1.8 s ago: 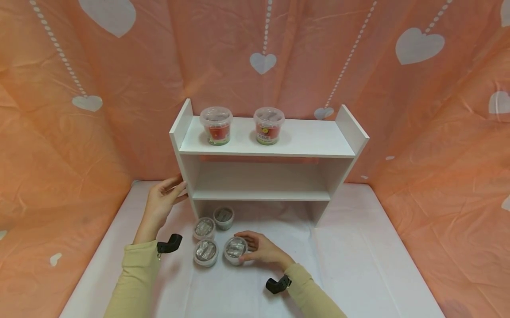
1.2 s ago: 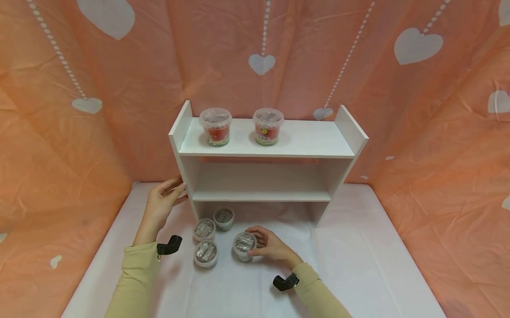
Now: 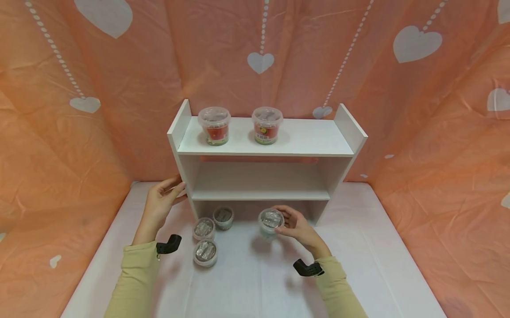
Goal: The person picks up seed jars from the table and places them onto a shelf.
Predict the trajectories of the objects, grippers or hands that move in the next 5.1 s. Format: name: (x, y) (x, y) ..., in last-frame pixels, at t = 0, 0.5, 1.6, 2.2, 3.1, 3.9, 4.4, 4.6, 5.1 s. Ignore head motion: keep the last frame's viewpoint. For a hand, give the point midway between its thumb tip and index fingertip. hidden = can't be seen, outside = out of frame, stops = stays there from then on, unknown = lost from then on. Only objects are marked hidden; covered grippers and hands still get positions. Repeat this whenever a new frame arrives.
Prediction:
clear seed jar with blue-green label: (271, 223) (285, 212) (313, 158) (316, 132) (311, 129) stops
right hand: (269, 220) (285, 205) (315, 147) (320, 122) (314, 119) (320, 116) (331, 119) (338, 126) (331, 150)

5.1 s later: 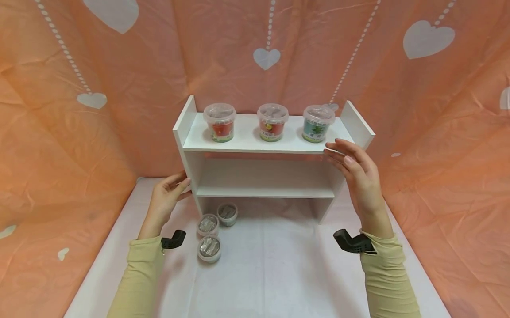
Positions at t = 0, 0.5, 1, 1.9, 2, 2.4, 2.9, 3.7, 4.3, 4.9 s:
right hand: (337, 148) (295, 167) (260, 193) (244, 219) (244, 220) (242, 219) (237, 214) (231, 214) stops

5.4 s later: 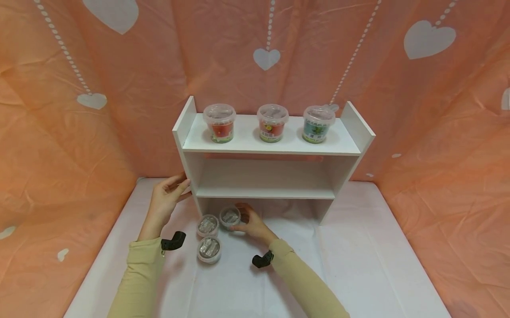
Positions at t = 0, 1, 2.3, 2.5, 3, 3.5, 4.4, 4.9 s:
clear seed jar with teal label: (230, 218) (247, 221) (259, 220) (259, 220) (258, 221) (255, 221) (250, 218) (249, 207)
right hand: (230, 217) (246, 221) (259, 220) (259, 220) (258, 221) (254, 222) (250, 218) (249, 206)

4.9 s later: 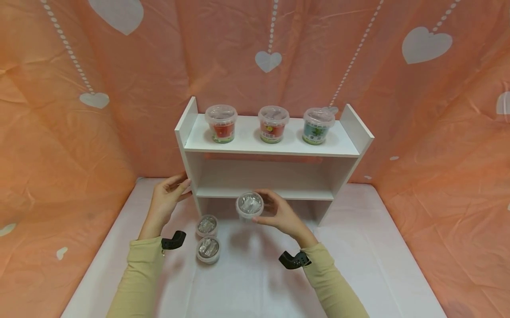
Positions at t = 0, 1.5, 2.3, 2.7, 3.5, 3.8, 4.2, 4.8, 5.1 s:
clear seed jar with teal label: (249, 207) (239, 184) (236, 180) (234, 177) (231, 174) stops
right hand: (249, 206) (239, 182) (236, 176) (234, 174) (231, 170) (232, 170) (236, 173) (244, 177) (246, 182)

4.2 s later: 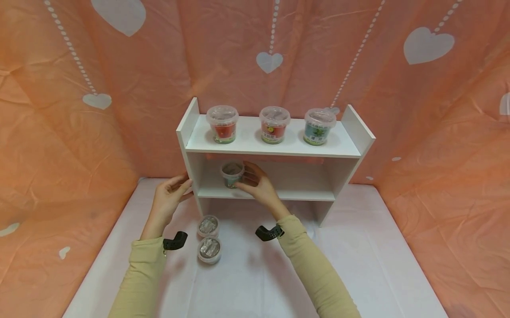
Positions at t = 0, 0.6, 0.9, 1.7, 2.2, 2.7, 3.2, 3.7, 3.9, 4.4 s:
right hand: (237, 173) (245, 177) (247, 183) (233, 210) (229, 224) (223, 233) (217, 241) (216, 244) (215, 245) (213, 247)

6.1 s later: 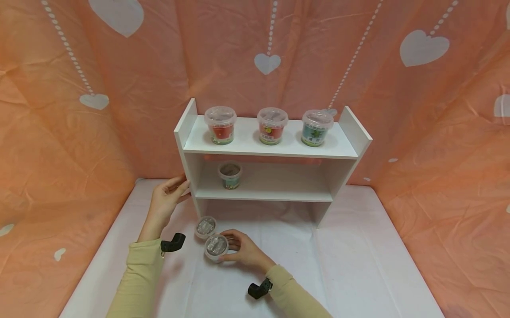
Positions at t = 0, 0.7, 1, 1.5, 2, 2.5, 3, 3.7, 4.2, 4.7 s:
clear seed jar with light blue label: (217, 248) (232, 242) (241, 238) (255, 229) (260, 220) (267, 209) (271, 199) (272, 187) (272, 182) (269, 179)
right hand: (217, 248) (232, 241) (241, 238) (256, 228) (261, 219) (268, 208) (273, 198) (274, 183) (273, 178) (272, 175)

